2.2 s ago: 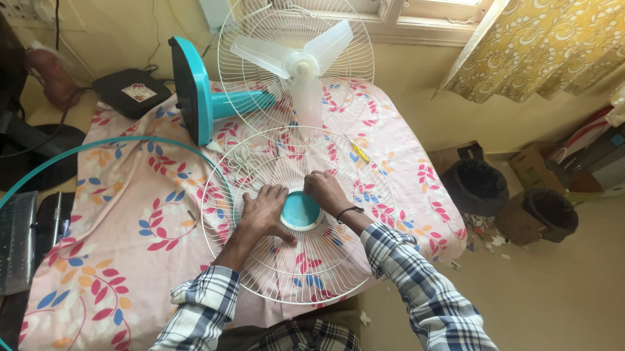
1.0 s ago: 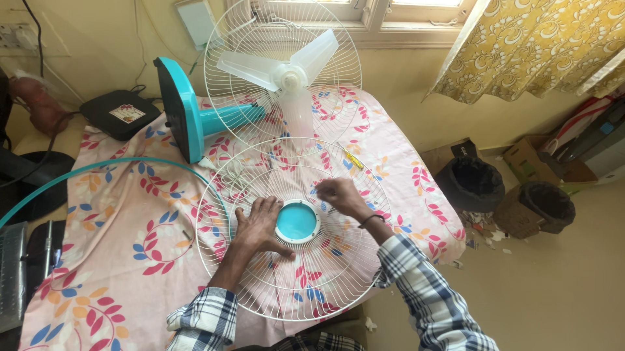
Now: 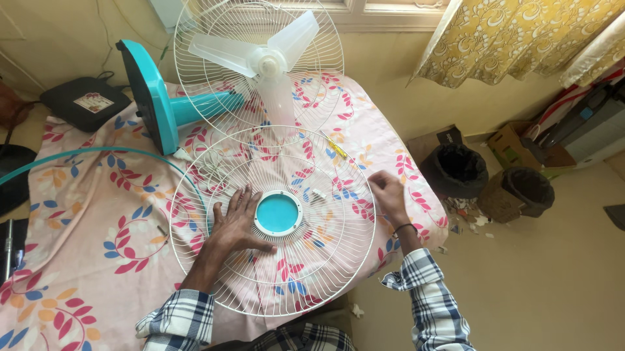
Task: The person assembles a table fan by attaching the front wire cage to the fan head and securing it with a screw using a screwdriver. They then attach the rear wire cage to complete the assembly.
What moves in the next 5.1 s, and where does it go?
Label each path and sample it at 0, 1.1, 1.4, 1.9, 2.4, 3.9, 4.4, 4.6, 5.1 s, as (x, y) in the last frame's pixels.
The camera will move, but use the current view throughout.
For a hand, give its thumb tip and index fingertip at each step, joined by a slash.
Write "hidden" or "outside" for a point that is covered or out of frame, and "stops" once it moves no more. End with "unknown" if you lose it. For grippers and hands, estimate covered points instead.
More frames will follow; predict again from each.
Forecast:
right hand: (368, 180)/(368, 179) (267, 219)/(261, 216) (265, 223)/(258, 218) (263, 221)/(260, 219) (265, 223)/(258, 220) (265, 223)/(262, 214) (266, 226)/(259, 217) stops

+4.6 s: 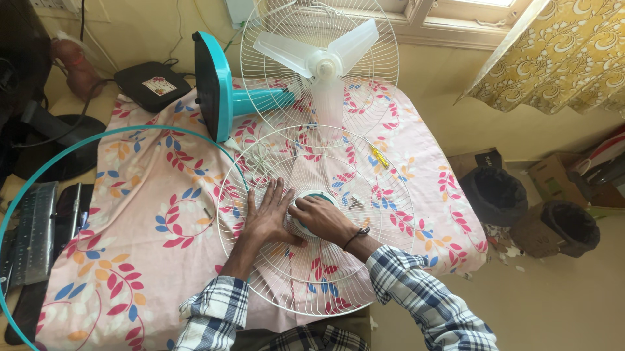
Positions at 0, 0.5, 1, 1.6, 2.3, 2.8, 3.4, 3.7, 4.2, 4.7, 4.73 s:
yellow-handled screwdriver: (377, 155) (377, 155) (377, 155) (377, 155) (392, 150) (403, 142) (338, 163) (340, 166) (334, 170) stops
left hand: (303, 251)/(290, 188) (303, 251)/(291, 188) (302, 249)/(290, 187) (299, 248)/(289, 186) (317, 247)/(296, 184) (312, 244)/(295, 183) (306, 241)/(295, 185) (295, 241)/(295, 183) (302, 242)/(296, 184) stops
right hand: (298, 221)/(293, 210) (300, 223)/(293, 212) (296, 221)/(296, 210) (415, 160)/(416, 157) (401, 155)/(401, 153) (425, 142)/(415, 142) (346, 160)/(348, 153) (347, 156)/(343, 145) (344, 164)/(340, 155) stops

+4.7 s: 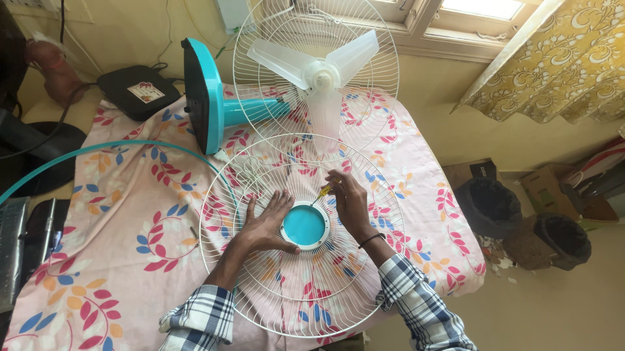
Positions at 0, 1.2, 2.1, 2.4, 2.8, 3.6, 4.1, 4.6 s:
right hand: (334, 183)/(330, 173) (320, 186)/(333, 184) (320, 187)/(315, 163) (316, 189)/(320, 181) (325, 188)/(312, 175) (319, 187)/(318, 170) (315, 190)/(318, 181) (316, 187)/(313, 173)

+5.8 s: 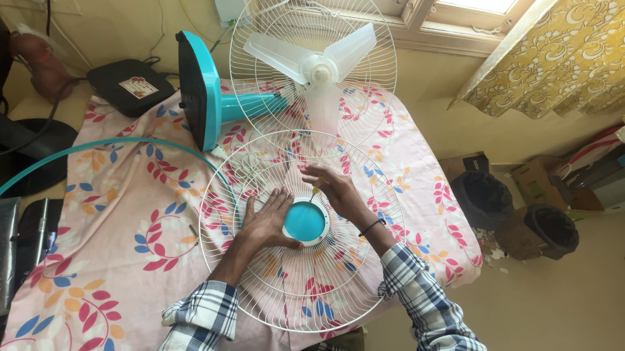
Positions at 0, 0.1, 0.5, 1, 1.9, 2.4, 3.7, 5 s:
yellow-handled screwdriver: (316, 189) (316, 190) (316, 186) (318, 192) (316, 188) (317, 192) (312, 192) (339, 189)
left hand: (300, 255)/(290, 196) (300, 254)/(290, 195) (300, 253)/(289, 194) (300, 252)/(288, 195) (300, 251)/(288, 194) (300, 251)/(287, 194) (301, 251)/(288, 194) (305, 243)/(291, 193)
right hand: (316, 181)/(307, 167) (313, 184)/(310, 179) (307, 185)/(312, 173) (320, 184)/(319, 179) (311, 193)/(316, 185) (317, 188)/(328, 185) (314, 193)/(317, 195) (338, 197)/(337, 185)

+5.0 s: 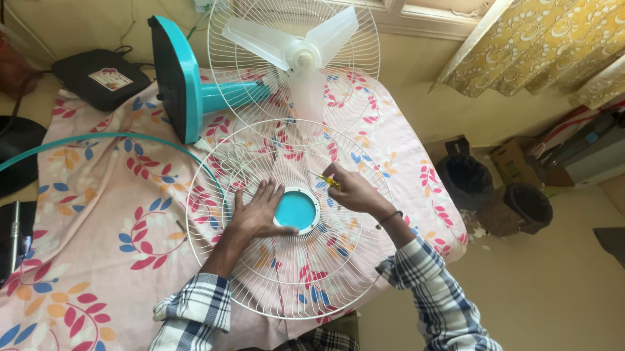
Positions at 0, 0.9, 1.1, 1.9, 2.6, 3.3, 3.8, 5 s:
yellow-handled screwdriver: (328, 180) (344, 210) (342, 215) (331, 223) (329, 221) (325, 216) stops
left hand: (297, 235)/(280, 186) (277, 194)/(285, 182) (288, 197)/(278, 190) (297, 241)/(275, 185) stops
right hand: (327, 188)/(326, 176) (337, 211)/(337, 203) (337, 218)/(340, 207) (336, 226)/(333, 219) (336, 223)/(329, 219) (321, 221)/(326, 208) (318, 215)/(327, 207) (312, 215)/(322, 208)

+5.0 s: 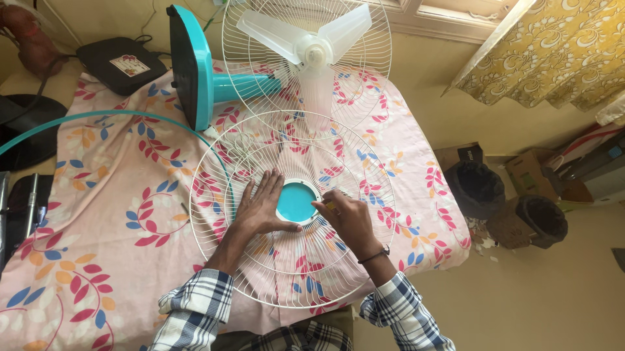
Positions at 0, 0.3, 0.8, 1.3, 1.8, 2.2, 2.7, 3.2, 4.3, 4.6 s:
yellow-handled screwdriver: (323, 207) (323, 206) (325, 201) (325, 204) (324, 205) (328, 204) (323, 203) (329, 202) (326, 203) (347, 188)
right hand: (313, 205)/(323, 199) (328, 203)/(316, 183) (316, 203)/(321, 194) (327, 199)/(319, 177) (316, 205)/(319, 196) (325, 196)/(332, 195) (319, 199)/(314, 190) (322, 201)/(323, 182) (328, 189)/(329, 180) (358, 178)/(357, 174)

